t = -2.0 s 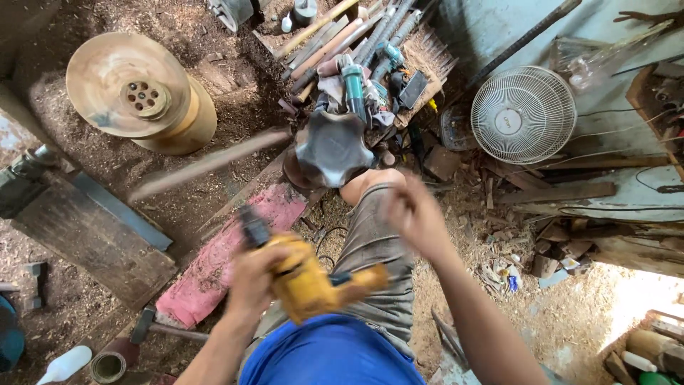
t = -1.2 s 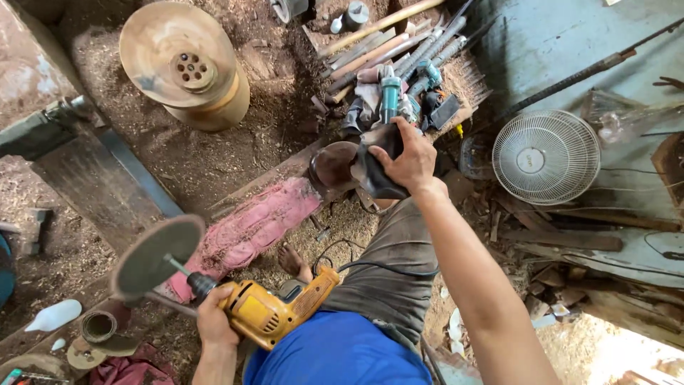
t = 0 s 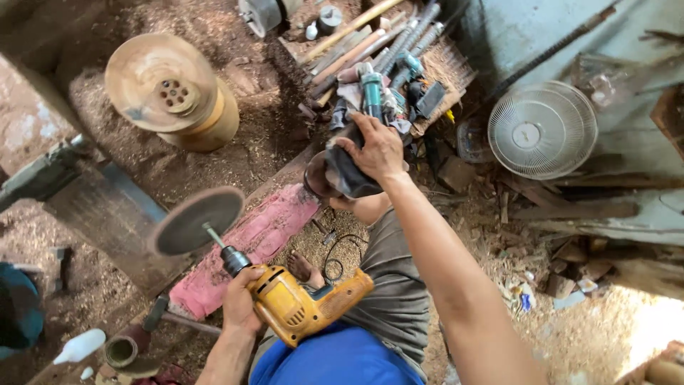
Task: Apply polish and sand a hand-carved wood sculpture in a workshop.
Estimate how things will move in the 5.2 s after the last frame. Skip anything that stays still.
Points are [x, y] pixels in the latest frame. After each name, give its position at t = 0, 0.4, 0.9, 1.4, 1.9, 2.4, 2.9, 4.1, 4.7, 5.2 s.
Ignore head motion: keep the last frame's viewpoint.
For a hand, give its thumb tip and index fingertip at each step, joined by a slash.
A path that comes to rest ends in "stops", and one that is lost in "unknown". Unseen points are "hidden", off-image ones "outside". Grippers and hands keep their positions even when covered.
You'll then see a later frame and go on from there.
yellow electric drill with sanding disc: [278, 295] [340, 267] [378, 275] [380, 284] [382, 267] [383, 261] [369, 255] [356, 270] [389, 276] [376, 270]
left hand: [258, 270]/[264, 269] [334, 245]/[334, 237] [380, 244]/[383, 251] [383, 256]/[388, 261] [384, 240]/[389, 247] [386, 234]/[392, 243] [371, 228]/[375, 232] [351, 253]/[355, 242] [387, 257]/[393, 254] [375, 252]/[380, 247]
right hand: [338, 142]/[354, 112] [386, 326]/[381, 273] [395, 328]/[412, 276] [408, 332]/[414, 288] [405, 321]/[414, 273] [404, 316]/[414, 269] [390, 311]/[400, 260] [384, 305]/[381, 275] [417, 330]/[418, 286] [410, 322]/[408, 279]

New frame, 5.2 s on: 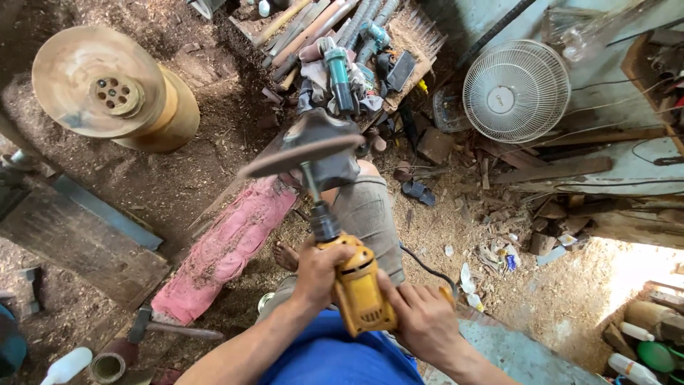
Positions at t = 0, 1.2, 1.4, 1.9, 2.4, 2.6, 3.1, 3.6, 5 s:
yellow electric drill with sanding disc: [352, 267] [319, 277] [324, 285] [352, 295] [351, 276] [348, 259] [342, 276] [320, 267] [324, 278]
left hand: [347, 251]/[353, 243] [307, 261]/[313, 248] [311, 266]/[315, 252] [339, 273]/[342, 260] [340, 257]/[350, 252] [338, 242]/[347, 238] [332, 261]/[332, 246] [308, 253]/[312, 237] [310, 261]/[316, 245]
right hand: [392, 315]/[386, 273] [375, 309]/[342, 277] [385, 325]/[347, 284] [415, 334]/[384, 297] [396, 330]/[385, 281] [380, 315]/[382, 265] [388, 314]/[372, 278] [367, 295]/[343, 267] [385, 313]/[347, 276]

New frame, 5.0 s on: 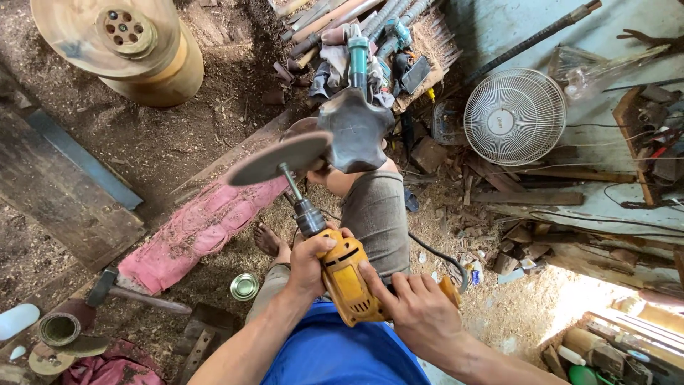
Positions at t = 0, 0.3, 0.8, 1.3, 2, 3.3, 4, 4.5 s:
yellow electric drill with sanding disc: [340, 261] [344, 267] [376, 277] [387, 256] [373, 273] [359, 280] [330, 248] [342, 250]
left hand: [328, 242]/[333, 228] [333, 246]/[336, 232] [371, 252]/[379, 248] [385, 225]/[387, 233] [367, 251]/[369, 246] [345, 259]/[347, 247] [323, 235]/[327, 219] [336, 232]/[341, 223]
right hand: [397, 303]/[368, 262] [402, 314]/[373, 267] [431, 328]/[414, 281] [423, 314]/[425, 258] [414, 321]/[410, 280] [427, 324]/[389, 278] [368, 288]/[358, 254] [374, 295]/[372, 252]

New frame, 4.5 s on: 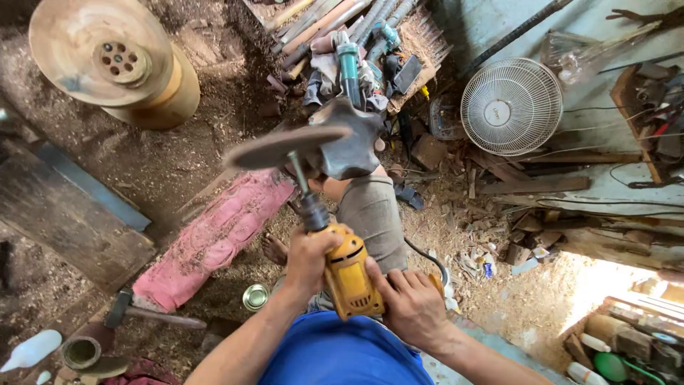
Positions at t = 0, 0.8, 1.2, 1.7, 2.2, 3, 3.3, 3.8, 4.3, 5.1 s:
yellow electric drill with sanding disc: [343, 256] [369, 229] [369, 234] [371, 236] [341, 282] [238, 331] [238, 322] [248, 298] [369, 257] [372, 270]
dark carved wooden vase with scalloped base: [340, 140] [340, 140] [340, 140] [340, 140] [340, 140] [327, 155] [318, 150] [323, 151] [336, 145] [336, 145]
left hand: [336, 239]/[341, 230] [373, 212]/[376, 216] [373, 214]/[375, 218] [377, 212]/[379, 213] [335, 258]/[343, 252] [210, 318]/[220, 309] [212, 310]/[225, 301] [223, 279]/[235, 271] [370, 229]/[367, 227] [370, 246]/[369, 245]
right hand: [379, 298]/[372, 256] [400, 288]/[402, 238] [395, 294]/[402, 244] [391, 298]/[404, 248] [386, 336]/[374, 278] [333, 110]/[351, 102] [307, 123]/[317, 109] [329, 122]/[341, 88] [382, 297]/[402, 253] [380, 311]/[403, 265]

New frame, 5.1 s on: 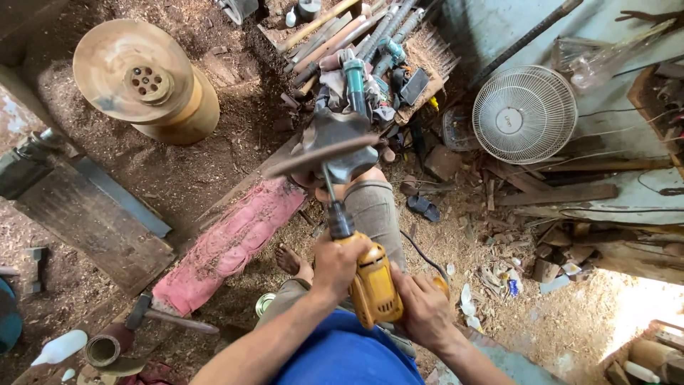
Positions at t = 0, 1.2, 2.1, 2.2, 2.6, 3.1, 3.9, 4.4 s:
yellow electric drill with sanding disc: [367, 266] [394, 288] [385, 260] [379, 265] [354, 268] [355, 267] [346, 268] [345, 272]
left hand: [364, 242]/[363, 241] [388, 268]/[394, 262] [380, 241]/[384, 237] [372, 247]/[374, 239] [347, 255]/[344, 240] [344, 258]/[344, 241] [335, 258]/[336, 244] [333, 259]/[337, 246]
right hand: [377, 309]/[398, 262] [424, 332]/[425, 293] [416, 305]/[417, 262] [413, 303]/[410, 266] [389, 295]/[381, 266] [390, 294]/[379, 266] [384, 292]/[368, 265] [386, 302]/[368, 268]

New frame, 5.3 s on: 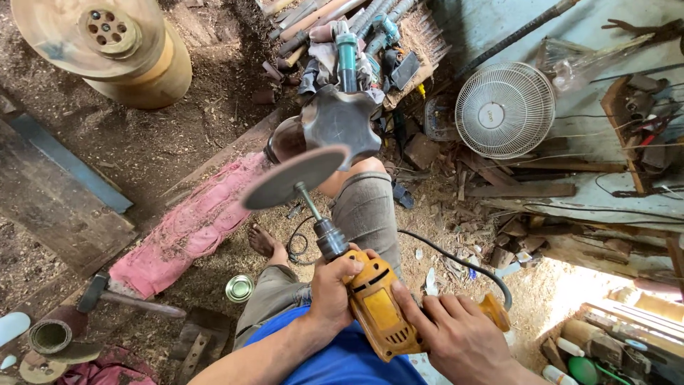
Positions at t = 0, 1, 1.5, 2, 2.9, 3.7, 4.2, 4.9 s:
yellow electric drill with sanding disc: [369, 284] [360, 278] [349, 260] [346, 260] [361, 276] [377, 252] [359, 259] [351, 257]
left hand: [355, 265]/[358, 250] [347, 258]/[349, 244] [337, 248]/[343, 230] [333, 250]/[337, 232] [350, 260]/[353, 244] [374, 230]/[378, 227] [356, 244]/[363, 236] [345, 244]/[346, 232]
right hand: [427, 326]/[402, 282] [413, 318]/[391, 274] [389, 299]/[378, 263] [382, 293]/[370, 263] [406, 315]/[393, 276] [400, 299]/[410, 254] [379, 295]/[390, 258] [373, 289]/[377, 255]

